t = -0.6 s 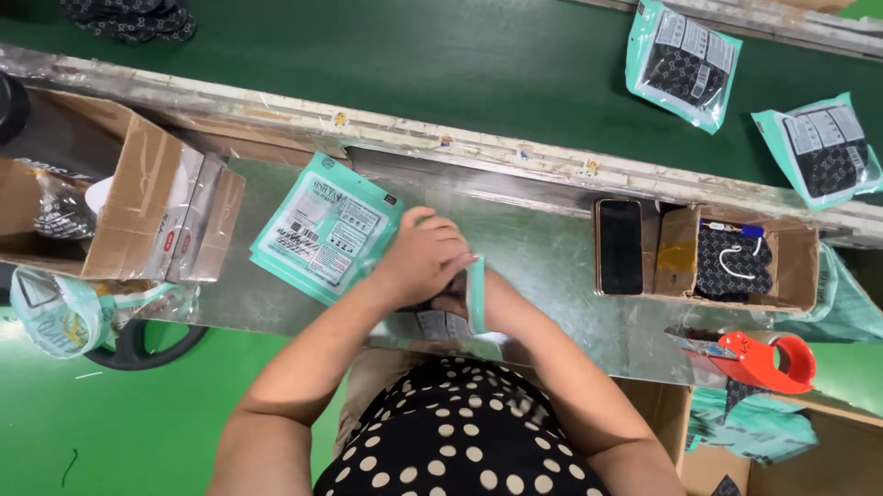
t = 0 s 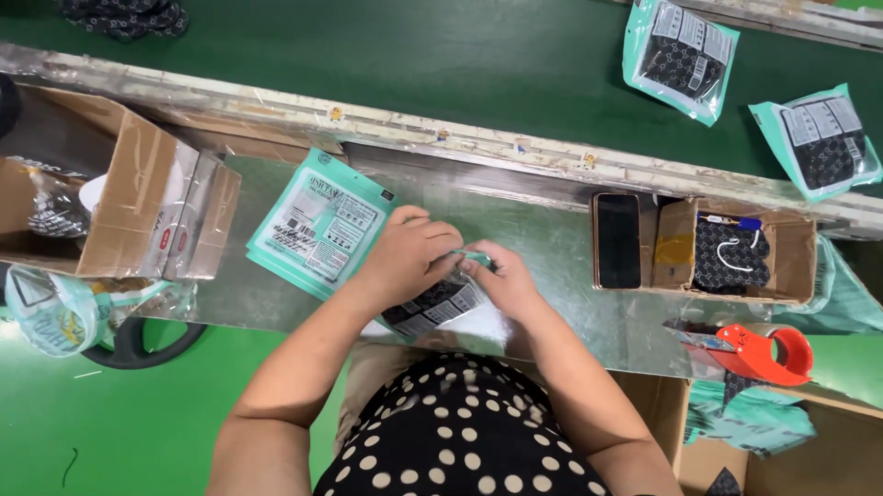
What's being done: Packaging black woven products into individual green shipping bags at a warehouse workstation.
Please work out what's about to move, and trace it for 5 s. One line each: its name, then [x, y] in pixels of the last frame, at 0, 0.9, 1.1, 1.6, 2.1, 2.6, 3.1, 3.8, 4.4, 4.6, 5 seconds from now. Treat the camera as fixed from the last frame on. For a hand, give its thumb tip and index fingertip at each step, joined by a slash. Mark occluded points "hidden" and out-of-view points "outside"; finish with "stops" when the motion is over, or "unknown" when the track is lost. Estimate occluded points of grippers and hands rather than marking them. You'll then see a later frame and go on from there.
green bag of black masks: [435, 298] [419, 257] [563, 126] [655, 55] stops
stack of black patterned masks: [124, 15] [124, 15] [124, 15] outside [481, 238] [469, 269] [484, 252] [494, 236] [432, 277] [430, 277] [438, 297]
green packaging bag: [324, 222] [324, 222] [324, 222] [324, 222] [324, 222] [324, 222] [325, 231] [379, 238] [405, 272] [415, 271] [441, 293]
left hand: [455, 261]/[457, 251] [417, 212]/[410, 204] [346, 107]/[322, 74] [308, 44]/[303, 24] [450, 262]/[447, 209] [446, 267]/[456, 225] [358, 203]/[344, 190] [445, 273]/[452, 254] [437, 236]/[432, 235] [441, 234]/[439, 226] [457, 261]/[453, 254]
right hand: [464, 266]/[461, 256] [488, 257]/[492, 256] [552, 217]/[547, 209] [495, 242]/[497, 235] [485, 258]/[506, 211] [470, 274]/[485, 231] [482, 279]/[483, 253] [465, 266]/[465, 258] [451, 287]/[449, 278] [453, 285]/[446, 273] [465, 265]/[465, 256]

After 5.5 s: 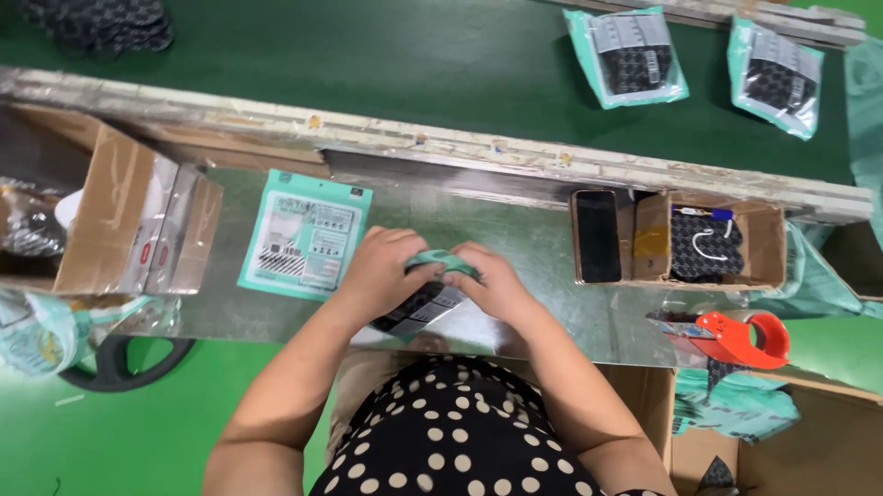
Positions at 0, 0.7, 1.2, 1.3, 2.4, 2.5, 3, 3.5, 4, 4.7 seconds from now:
stack of black patterned masks: [417, 303] [471, 196] [751, 106] [751, 106] [751, 106] [751, 106] hidden hidden hidden hidden
green packaging bag: [421, 296] [479, 199] [810, 60] stops
stack of black patterned masks: [103, 23] [103, 23] [103, 23] [103, 23] [412, 125] [462, 188] [488, 261] [471, 249] [471, 249] [481, 252]
green packaging bag: [305, 236] [305, 236] [305, 236] [305, 236] [305, 236] [305, 236] [305, 236] [305, 236] [310, 234] [348, 237]
left hand: [440, 271]/[420, 262] [406, 233]/[385, 195] [445, 270]/[443, 254] [435, 263]/[438, 243] [389, 179]/[415, 141] [421, 244]/[453, 214] [443, 286]/[455, 247] [434, 274]/[435, 212] [340, 198]/[328, 183] [385, 227]/[382, 213]
right hand: [447, 274]/[451, 265] [533, 226]/[528, 230] [448, 257]/[451, 249] [450, 257]/[453, 250] [463, 240]/[482, 211] [471, 248]/[487, 220] [469, 285]/[473, 250] [458, 286]/[478, 230] [461, 278]/[459, 260] [462, 279]/[462, 267]

